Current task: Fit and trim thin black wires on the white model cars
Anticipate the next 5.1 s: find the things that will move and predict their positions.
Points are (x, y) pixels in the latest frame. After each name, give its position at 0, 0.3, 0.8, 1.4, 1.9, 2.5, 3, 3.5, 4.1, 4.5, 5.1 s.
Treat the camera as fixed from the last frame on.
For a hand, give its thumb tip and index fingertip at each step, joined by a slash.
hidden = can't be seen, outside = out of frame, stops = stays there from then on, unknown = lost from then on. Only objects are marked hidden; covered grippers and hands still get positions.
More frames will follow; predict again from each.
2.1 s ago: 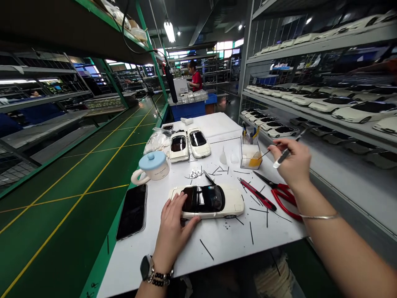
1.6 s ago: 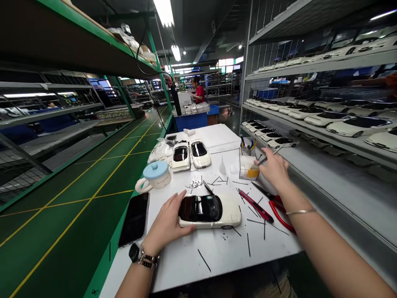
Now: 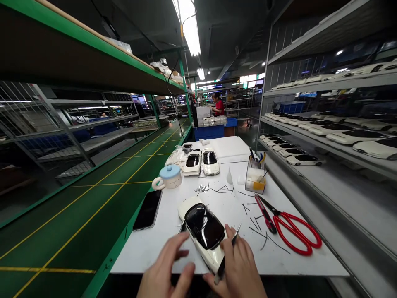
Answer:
white model car: (203, 231) (212, 229) (219, 213) (215, 218) (219, 216) (221, 216) (221, 215) (222, 215) (222, 215) (220, 215) (219, 220)
black-handled tweezers: (226, 256) (245, 237) (270, 255) (257, 238) (259, 238) (262, 212) (260, 219) (255, 219) (256, 211) (252, 196) (253, 216)
left hand: (188, 264)/(190, 237) (177, 218)/(178, 207) (199, 236)/(196, 205) (204, 236)/(193, 206) (210, 234)/(201, 202) (214, 235)/(206, 202) (214, 234)/(207, 202) (216, 236)/(210, 204) (217, 234)/(209, 202) (214, 233)/(207, 202) (211, 242)/(198, 213)
right hand: (211, 267)/(219, 239) (238, 252)/(231, 223) (272, 242)/(257, 247) (247, 233)/(250, 234) (250, 230)/(251, 232) (248, 215)/(254, 217) (250, 220)/(254, 221) (246, 219)/(251, 221) (246, 212)/(251, 216) (243, 205)/(249, 203) (248, 218)/(254, 217)

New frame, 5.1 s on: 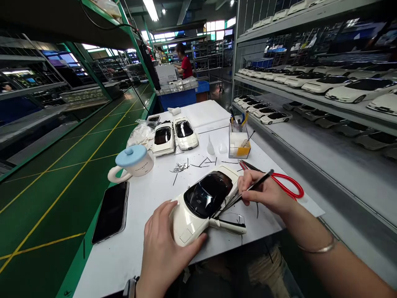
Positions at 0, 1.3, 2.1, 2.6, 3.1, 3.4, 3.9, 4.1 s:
black-handled tweezers: (246, 192) (230, 151) (187, 155) (187, 155) (185, 154) (181, 156) (191, 153) (190, 156)
left hand: (199, 230)/(178, 202) (220, 212)/(223, 215) (219, 216)/(225, 218) stops
right hand: (241, 196)/(247, 192) (215, 155)/(224, 155) (185, 161)/(186, 158) (186, 160)/(186, 157) (184, 161)/(185, 157) (182, 163)/(181, 159) (189, 159)/(189, 156) (189, 164)/(189, 159)

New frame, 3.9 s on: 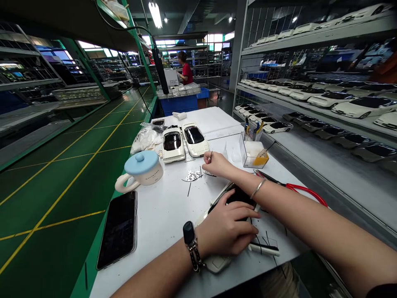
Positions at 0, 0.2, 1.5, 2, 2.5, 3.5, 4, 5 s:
black-handled tweezers: (208, 161) (208, 164) (214, 167) (211, 169) (212, 169) (200, 171) (197, 172) (195, 167)
right hand: (206, 167)/(207, 164) (207, 173)/(207, 168) (208, 175)/(212, 170) (206, 176)/(209, 173) (207, 177)/(210, 173) (193, 178)/(200, 173) (193, 177)/(198, 173) (193, 177)/(194, 169)

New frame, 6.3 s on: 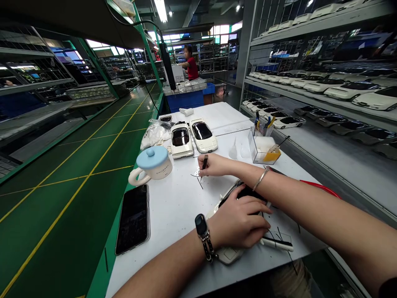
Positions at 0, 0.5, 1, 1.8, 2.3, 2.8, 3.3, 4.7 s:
white model car: (239, 215) (239, 215) (239, 215) (239, 215) (239, 215) (239, 215) (239, 215) (247, 209)
black-handled tweezers: (204, 166) (205, 166) (207, 166) (211, 161) (210, 161) (208, 158) (209, 158) (302, 178)
left hand: (266, 228)/(268, 230) (266, 229)/(268, 231) (266, 228)/(267, 230) (265, 227)/(267, 230) (264, 227)/(268, 230) (266, 227)/(267, 230) (266, 228)/(267, 230) (270, 218)/(272, 220)
right hand: (199, 176)/(202, 170) (200, 177)/(203, 171) (201, 175)/(205, 170) (206, 168)/(210, 165) (209, 167)/(210, 162) (204, 164)/(208, 160) (205, 164)/(209, 159) (298, 177)/(304, 175)

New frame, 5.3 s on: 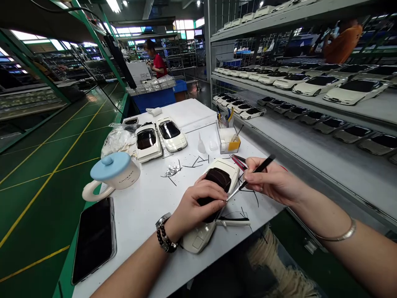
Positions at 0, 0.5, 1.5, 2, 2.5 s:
black-handled tweezers: (251, 177) (250, 178) (248, 177) (254, 177) (269, 210)
right hand: (245, 177)/(255, 175) (243, 180)/(254, 177) (243, 179)/(252, 174) (244, 182)/(257, 183) (261, 211)/(271, 206)

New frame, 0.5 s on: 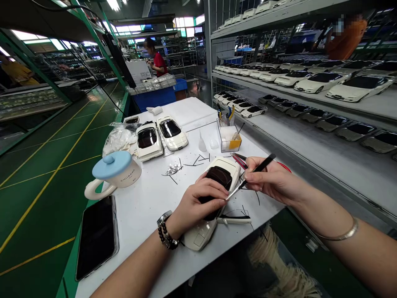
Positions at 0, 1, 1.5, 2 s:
black-handled tweezers: (251, 176) (249, 175) (255, 175) (270, 208)
right hand: (244, 178)/(255, 175) (244, 177)/(253, 172) (245, 180)/(258, 181) (262, 209)/(272, 204)

